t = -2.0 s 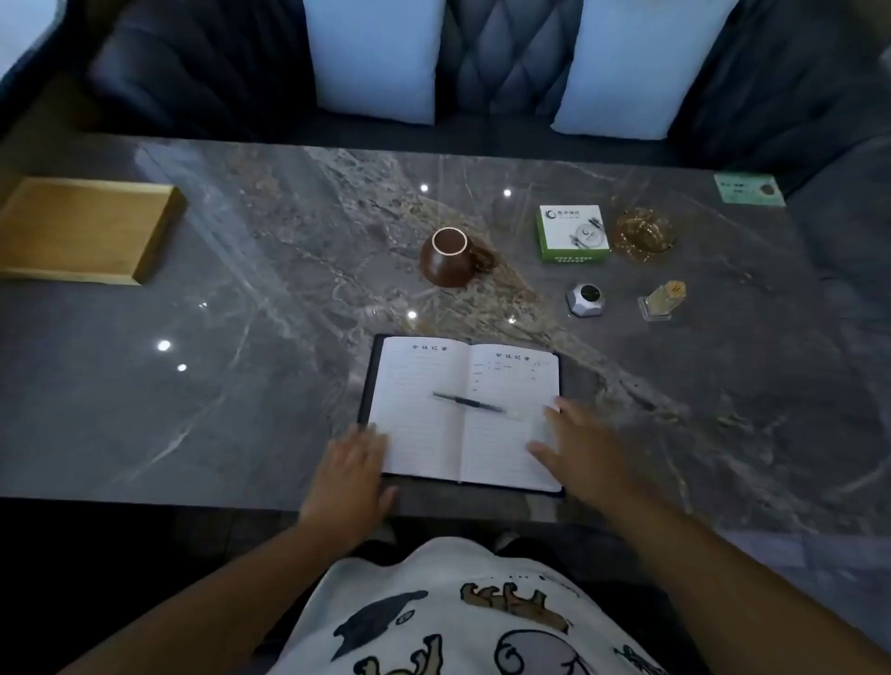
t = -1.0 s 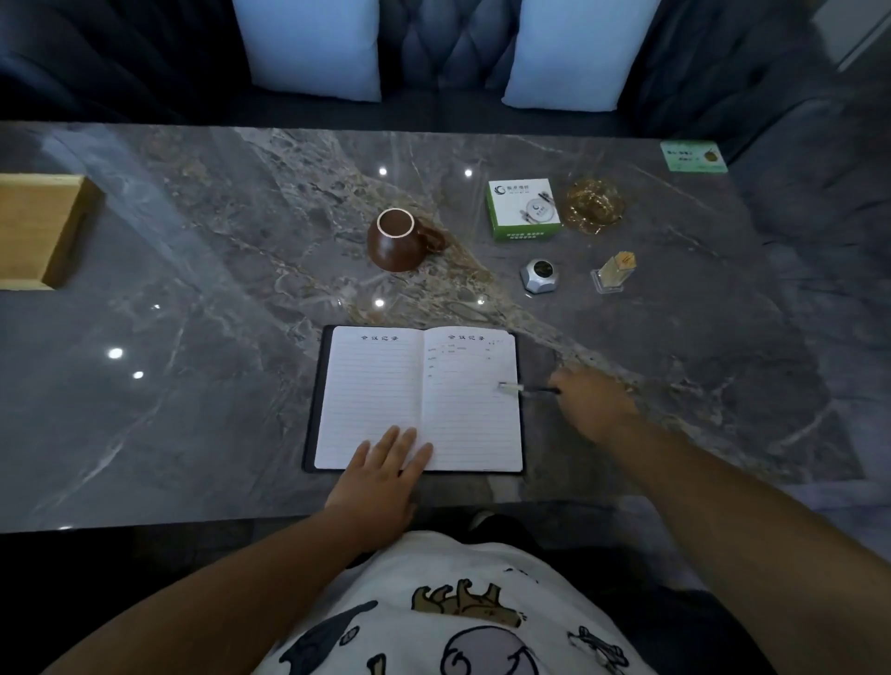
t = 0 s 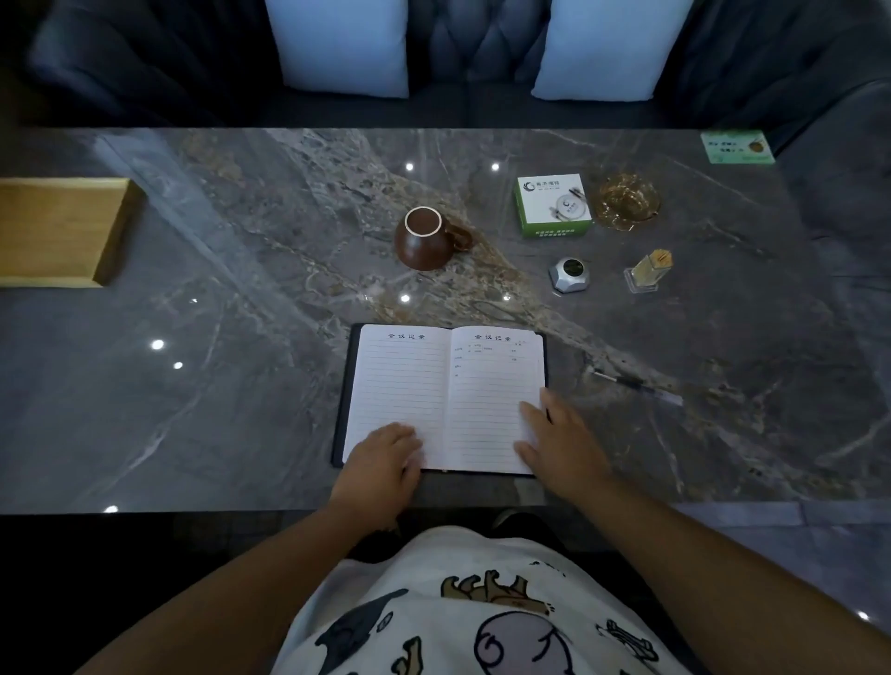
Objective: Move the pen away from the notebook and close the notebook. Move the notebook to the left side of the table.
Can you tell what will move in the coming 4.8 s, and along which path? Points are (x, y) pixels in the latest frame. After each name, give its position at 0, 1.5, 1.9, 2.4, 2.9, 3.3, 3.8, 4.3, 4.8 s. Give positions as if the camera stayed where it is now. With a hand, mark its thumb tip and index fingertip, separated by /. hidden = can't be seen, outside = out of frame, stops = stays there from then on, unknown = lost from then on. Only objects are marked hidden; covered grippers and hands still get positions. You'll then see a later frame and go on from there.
black and clear pen: (635, 384) (635, 384) (635, 384) (635, 384) (633, 392) (639, 401) (642, 396) (646, 402) (582, 393)
black notebook with gold lettering: (444, 398) (493, 393) (493, 402) (485, 401) (485, 401) (485, 401) (486, 400) (492, 400) (459, 399)
left hand: (417, 456)/(419, 435) (508, 418)/(481, 383) (483, 482)/(488, 425) (470, 477)/(482, 424) (516, 403)/(492, 402) (547, 408)/(497, 396) (542, 406)/(510, 407) (516, 396)/(499, 406) (405, 376)/(412, 382)
right hand: (518, 440)/(528, 399) (545, 405)/(535, 409) (534, 409)/(529, 417) (549, 396)/(554, 410) (634, 405)/(643, 401) (628, 416)/(641, 417) (627, 413)/(644, 416) (629, 414)/(648, 420) (573, 398)/(585, 411)

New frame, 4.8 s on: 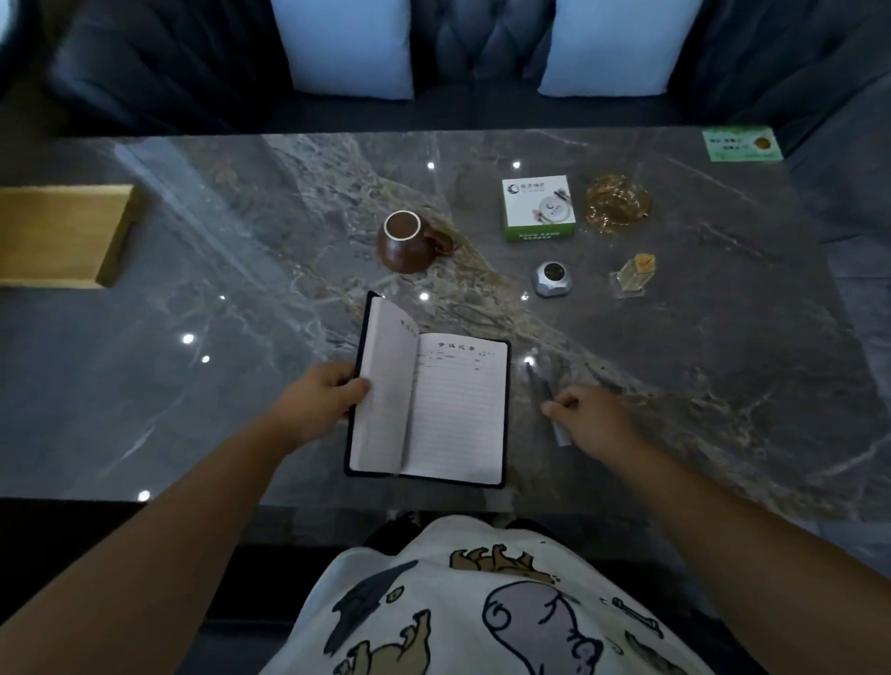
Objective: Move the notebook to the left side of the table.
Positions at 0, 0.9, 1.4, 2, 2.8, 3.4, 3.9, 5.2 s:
black and clear pen: (548, 401) (393, 386) (397, 387) hidden hidden hidden hidden hidden
black notebook with gold lettering: (425, 404) (397, 399) (410, 399) (454, 401) (458, 405) (456, 408) (422, 402) outside
left hand: (368, 380)/(375, 386) (327, 384)/(339, 394) (355, 381)/(356, 396) (476, 393)/(445, 405) (476, 448)/(478, 400) (426, 411)/(415, 404) (389, 406)/(392, 398) outside
right hand: (545, 406)/(557, 419) (399, 406)/(417, 416) (467, 399)/(468, 410) (545, 423)/(554, 390) (510, 410)/(521, 408) (493, 415)/(498, 416) (465, 396)/(471, 407) (6, 394)/(6, 398)

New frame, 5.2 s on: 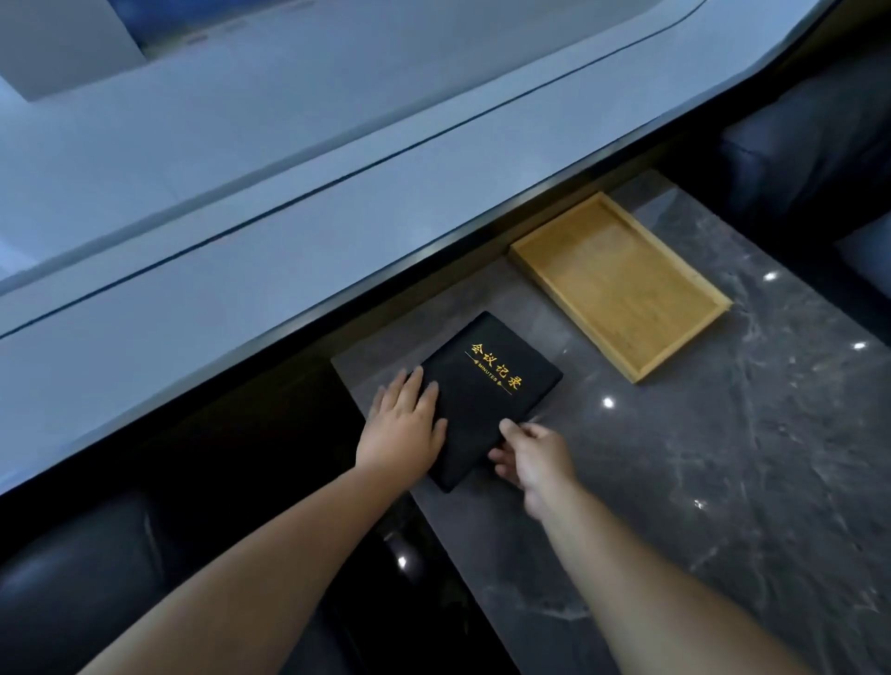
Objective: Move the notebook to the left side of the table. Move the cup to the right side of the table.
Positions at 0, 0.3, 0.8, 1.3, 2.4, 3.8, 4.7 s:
black notebook with gold lettering: (473, 397) (446, 366) (439, 346) (437, 343) (476, 378) hidden hidden
left hand: (442, 415)/(429, 378) (413, 401)/(408, 375) (405, 368)/(401, 345) (411, 368)/(402, 339) (674, 651)/(691, 582) outside outside
right hand: (502, 422)/(502, 428) (475, 392)/(473, 407) (465, 374)/(465, 393) (460, 367)/(469, 394) outside outside outside

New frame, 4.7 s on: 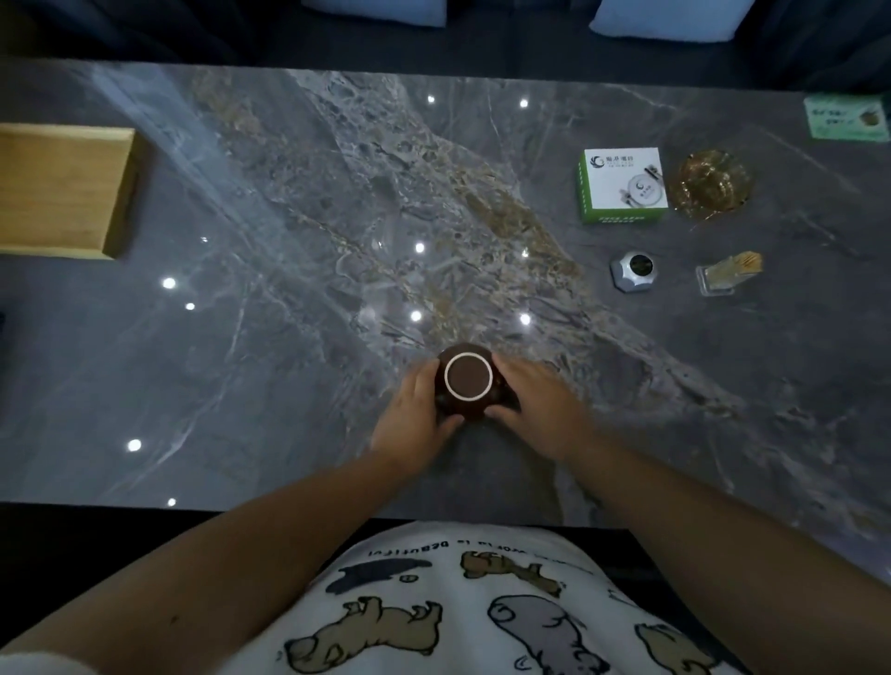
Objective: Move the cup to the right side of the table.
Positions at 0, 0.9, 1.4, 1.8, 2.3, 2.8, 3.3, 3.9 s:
brown cup with white interior: (468, 381) (476, 376) (472, 386) (482, 400) (481, 399) (480, 398) (510, 399) (694, 439)
left hand: (460, 418)/(436, 362) (450, 364)/(444, 383) (444, 429)/(440, 369) (458, 433)/(450, 382) (460, 436)/(458, 375) (459, 437)/(463, 362) (488, 439)/(500, 366) (661, 473)/(675, 402)
right hand: (487, 409)/(497, 352) (514, 360)/(521, 368) (515, 405)/(517, 399) (524, 404)/(521, 402) (525, 401)/(519, 395) (515, 392)/(510, 384) (552, 395)/(539, 386) (722, 438)/(704, 426)

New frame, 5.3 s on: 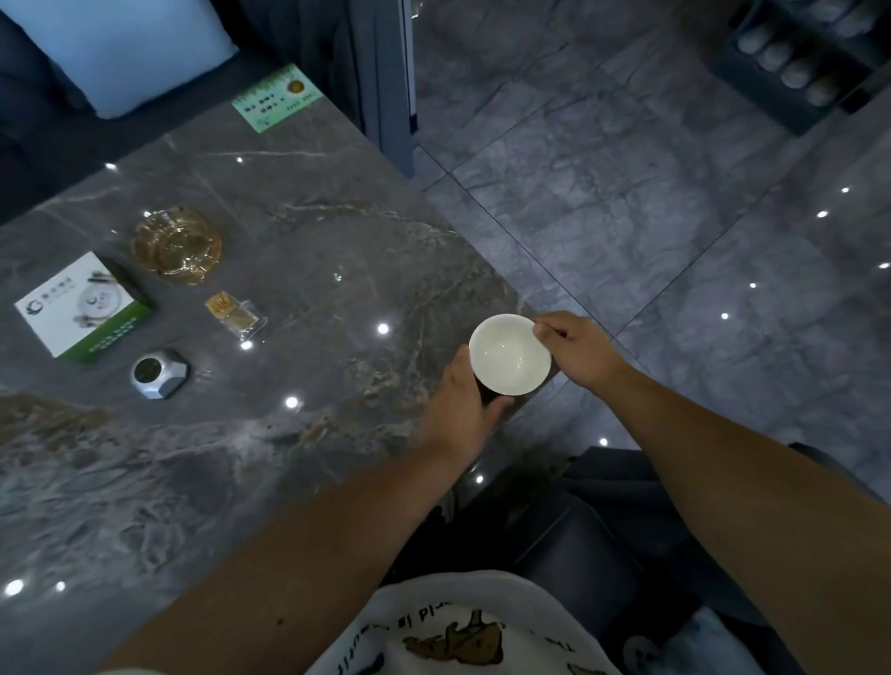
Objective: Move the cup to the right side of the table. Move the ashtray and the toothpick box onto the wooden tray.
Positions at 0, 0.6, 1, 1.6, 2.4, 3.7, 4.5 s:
small silver faceted ashtray with black top: (159, 373) (159, 373) (159, 373) (159, 373) (159, 373) (150, 374) outside
clear toothpick box: (235, 313) (235, 313) (235, 313) (235, 313) (235, 313) (232, 308) outside
left hand: (514, 398)/(480, 342) (507, 396)/(456, 340) (441, 411)/(408, 371) (265, 470)/(231, 437) (119, 475)/(80, 436) (163, 385)/(132, 355) outside
right hand: (537, 325)/(527, 325) (535, 322)/(532, 306) (535, 319)/(550, 305) (344, 407)/(355, 357) (211, 419)/(240, 362) (231, 324)/(236, 296) outside

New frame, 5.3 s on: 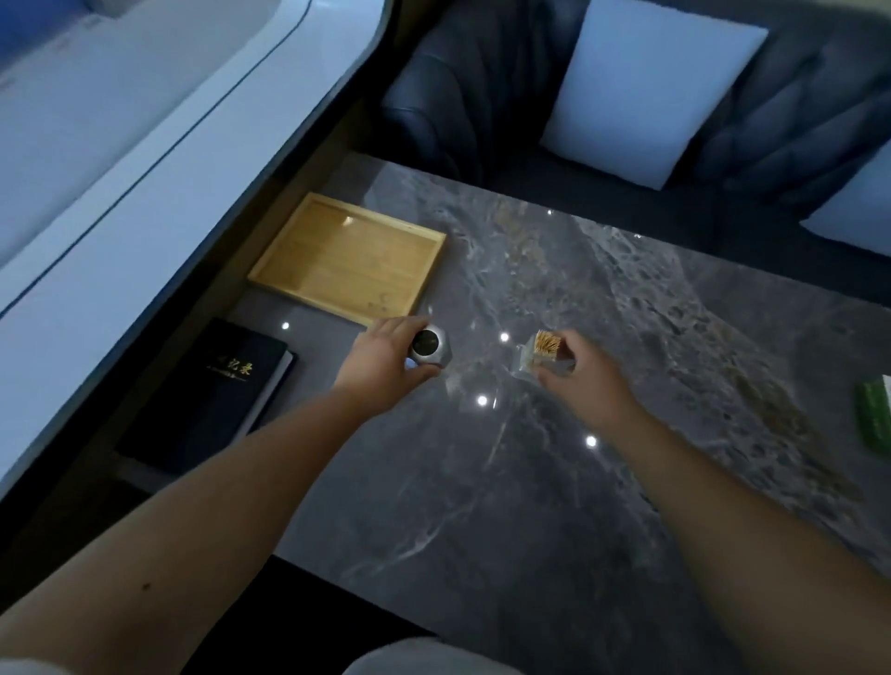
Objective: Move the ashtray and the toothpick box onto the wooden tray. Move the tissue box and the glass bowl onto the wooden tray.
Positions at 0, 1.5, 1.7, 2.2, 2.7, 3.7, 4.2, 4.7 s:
small silver faceted ashtray with black top: (429, 345) (389, 303) stops
clear toothpick box: (539, 352) (414, 276) (375, 259) (293, 251) (270, 260) (272, 260) (272, 260) hidden
left hand: (438, 365)/(425, 320) (373, 328)/(372, 277) (344, 336)/(332, 293) (318, 371)/(314, 345) (316, 366)/(315, 342) (354, 367)/(354, 322) (553, 424)/(561, 371) (802, 496)/(789, 435)
right hand: (530, 369)/(542, 339) (409, 290)/(421, 269) (373, 274)/(384, 252) (293, 265)/(305, 248) (266, 275)/(281, 255) (423, 347)/(443, 327) (613, 450)/(651, 428) (870, 534)/outside

